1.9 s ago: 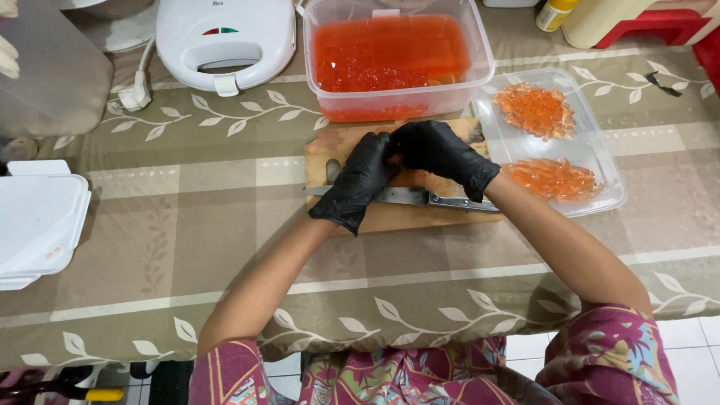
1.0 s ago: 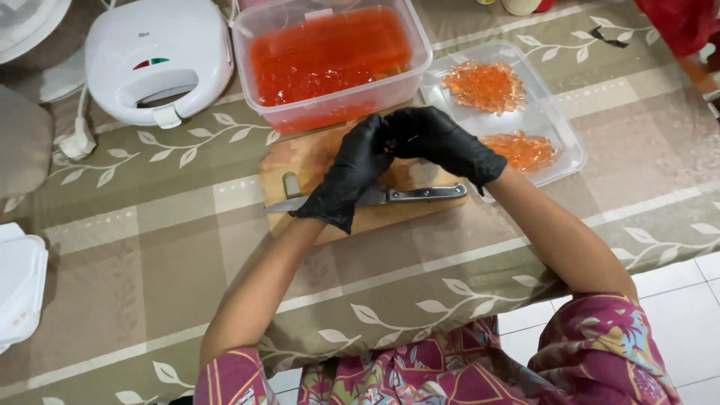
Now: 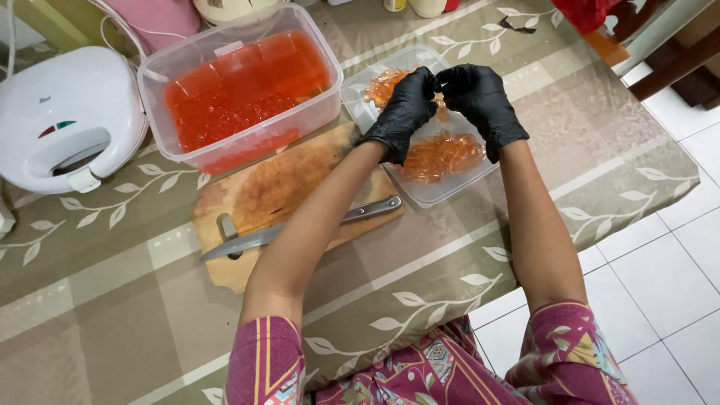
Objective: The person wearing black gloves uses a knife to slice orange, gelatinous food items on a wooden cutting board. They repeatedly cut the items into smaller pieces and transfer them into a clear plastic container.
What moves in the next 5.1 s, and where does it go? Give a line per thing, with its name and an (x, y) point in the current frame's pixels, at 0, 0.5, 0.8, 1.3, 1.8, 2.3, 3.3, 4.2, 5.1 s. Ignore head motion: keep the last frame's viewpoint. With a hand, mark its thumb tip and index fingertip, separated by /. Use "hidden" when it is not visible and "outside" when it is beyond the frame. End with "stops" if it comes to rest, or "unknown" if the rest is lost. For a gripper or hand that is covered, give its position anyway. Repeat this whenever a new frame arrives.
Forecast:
orange jelly strips: hidden hidden hidden (440, 129) (440, 112) (418, 87) (292, 188) (282, 200) (275, 204)
left hand: (431, 105)/(437, 90) (439, 151)/(434, 136) (447, 151)/(435, 142) (446, 148)/(435, 138) (450, 130)/(446, 124) (433, 107)/(436, 112) (296, 189)/(290, 187) (286, 192)/(271, 178) (248, 193)/(231, 187)
right hand: (446, 102)/(436, 78) (456, 115)/(449, 115) (443, 136)/(445, 125) (443, 137)/(435, 125) (446, 117)/(440, 106) (423, 94)/(418, 78) (294, 190)/(282, 174) (279, 195)/(280, 191) (331, 230)/(318, 218)

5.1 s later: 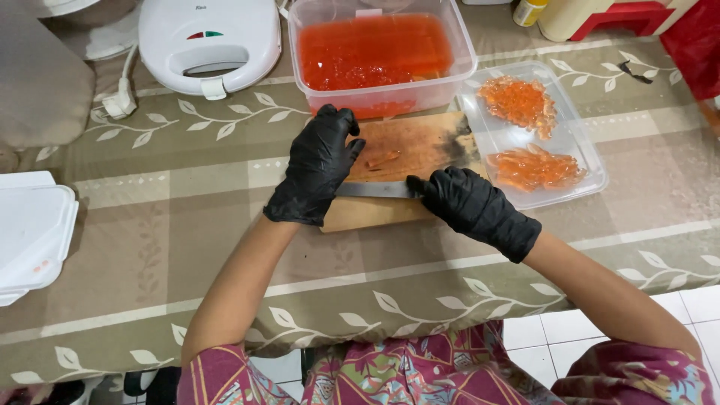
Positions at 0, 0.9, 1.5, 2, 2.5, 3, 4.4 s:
kitchen knife: (403, 189) (441, 182) (436, 209) (431, 208) (430, 210) (425, 214) (420, 217)
left hand: (363, 142)/(354, 131) (382, 147)/(374, 134) (392, 159)/(386, 147) (393, 156)/(384, 142) (384, 160)/(377, 139) (380, 162)/(378, 149) (377, 162)/(372, 152)
right hand: (427, 199)/(418, 184) (439, 201)/(445, 173) (445, 229)/(439, 196) (434, 217)/(433, 189) (443, 223)/(432, 189) (447, 235)/(430, 197) (410, 247)/(421, 215)

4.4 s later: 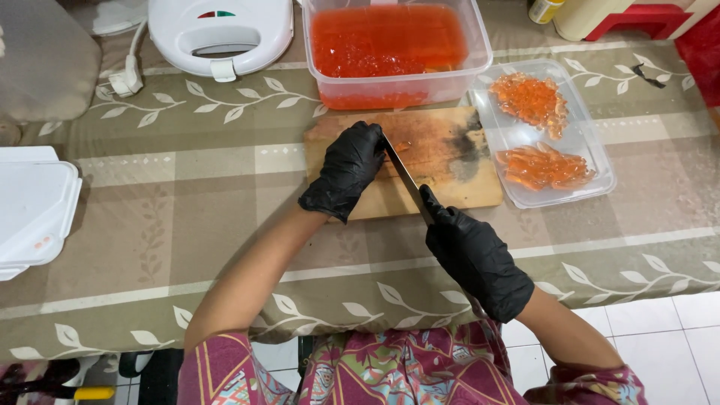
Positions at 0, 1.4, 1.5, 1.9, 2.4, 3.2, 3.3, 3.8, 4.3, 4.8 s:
kitchen knife: (426, 210) (404, 188) (399, 188) stops
orange jelly strips: (395, 150) (393, 150) (393, 150) (393, 150) (393, 150) (394, 144) (395, 143) (394, 136) (433, 118) (560, 96)
left hand: (384, 153)/(380, 143) (380, 145)/(376, 128) (381, 148)/(379, 132) (383, 152)/(384, 140) (387, 154)/(390, 138) (394, 152)/(393, 128) (395, 152)/(392, 126) (397, 145)/(387, 125) (432, 130)/(426, 102) (557, 101)/(551, 85)
right hand: (415, 240)/(428, 209) (430, 204)/(394, 182) (424, 198)/(386, 181) (415, 190)/(387, 181) (413, 183)/(405, 175) (391, 145)/(395, 127) (389, 148)/(394, 128) (382, 154)/(385, 131) (432, 137)/(431, 107) (561, 110)/(567, 83)

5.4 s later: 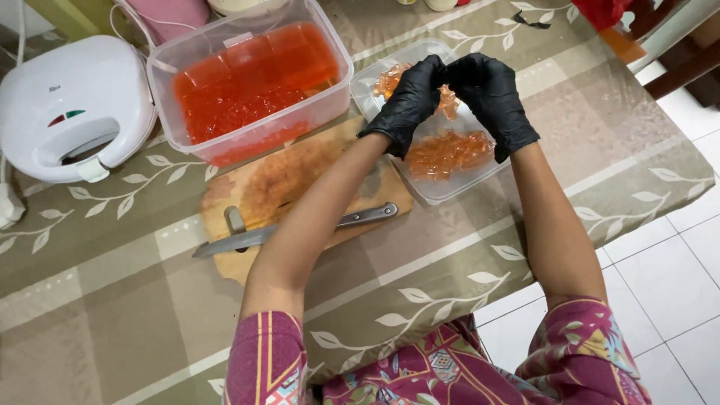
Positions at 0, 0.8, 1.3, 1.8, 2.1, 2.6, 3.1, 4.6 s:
kitchen knife: (298, 230) (298, 230) (298, 230) (298, 230) (298, 230) (298, 230) (298, 230) (347, 210)
left hand: (430, 90)/(438, 83) (443, 138)/(451, 129) (449, 135)/(451, 125) (457, 131)/(469, 113) (461, 120)/(473, 95) (320, 169)/(322, 142) (293, 174)/(280, 172) (289, 185)/(275, 172)
right hand: (450, 81)/(446, 72) (448, 130)/(464, 114) (449, 135)/(459, 117) (457, 125)/(457, 115) (472, 103)/(457, 103) (422, 133)/(410, 134) (317, 209)/(311, 199) (344, 224)/(345, 203)

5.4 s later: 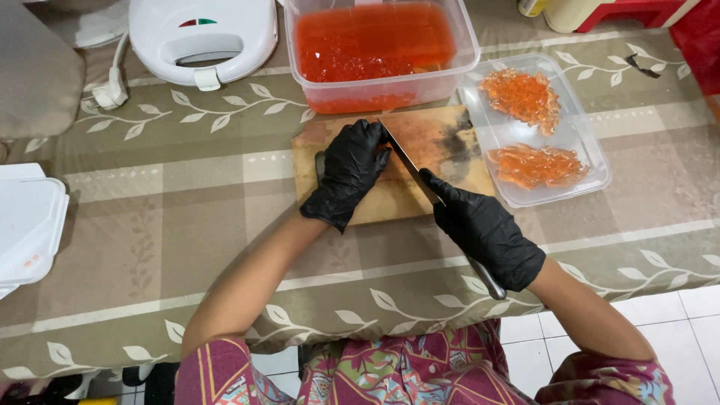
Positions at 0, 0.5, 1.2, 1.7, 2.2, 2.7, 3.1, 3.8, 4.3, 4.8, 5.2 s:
kitchen knife: (439, 202) (433, 195) (440, 206) (434, 203) (434, 206) (437, 207) (429, 210) (432, 212) (412, 194) (393, 184) (390, 185)
left hand: (390, 151)/(382, 133) (390, 150)/(380, 125) (384, 153)/(377, 127) (384, 154)/(377, 135) (378, 154)/(367, 131) (378, 154)/(370, 141) (378, 152)/(370, 139) (378, 151)/(369, 137) (365, 115)/(354, 108) (371, 155)/(369, 140) (375, 151)/(379, 138)
right hand: (440, 210)/(430, 174) (429, 206)/(422, 162) (437, 215)/(427, 178) (433, 209)/(422, 174) (437, 225)/(421, 187) (436, 217)/(426, 181) (429, 215)/(418, 178) (430, 220)/(419, 183) (420, 201)/(401, 175) (407, 195)/(374, 181) (386, 201)/(387, 186)

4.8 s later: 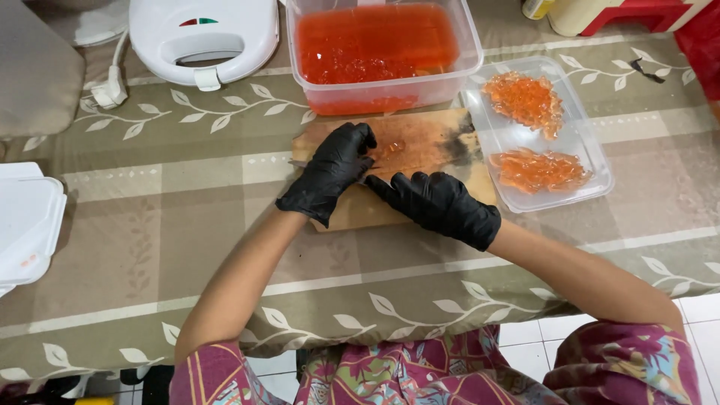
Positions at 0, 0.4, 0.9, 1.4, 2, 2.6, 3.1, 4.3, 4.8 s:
left hand: (374, 156)/(372, 141) (378, 153)/(381, 140) (389, 148)/(394, 132) (394, 148)/(392, 133) (396, 147)/(392, 135) (510, 118)/(510, 100) (539, 98)/(541, 100) (414, 152)/(427, 150) (412, 134)/(404, 136)
right hand: (409, 198)/(376, 184) (389, 204)/(390, 189) (413, 156)/(403, 134) (389, 147)/(394, 126) (388, 152)/(393, 129) (514, 123)/(521, 97) (560, 104)/(565, 92) (583, 118)/(586, 100) (585, 119)/(589, 103)

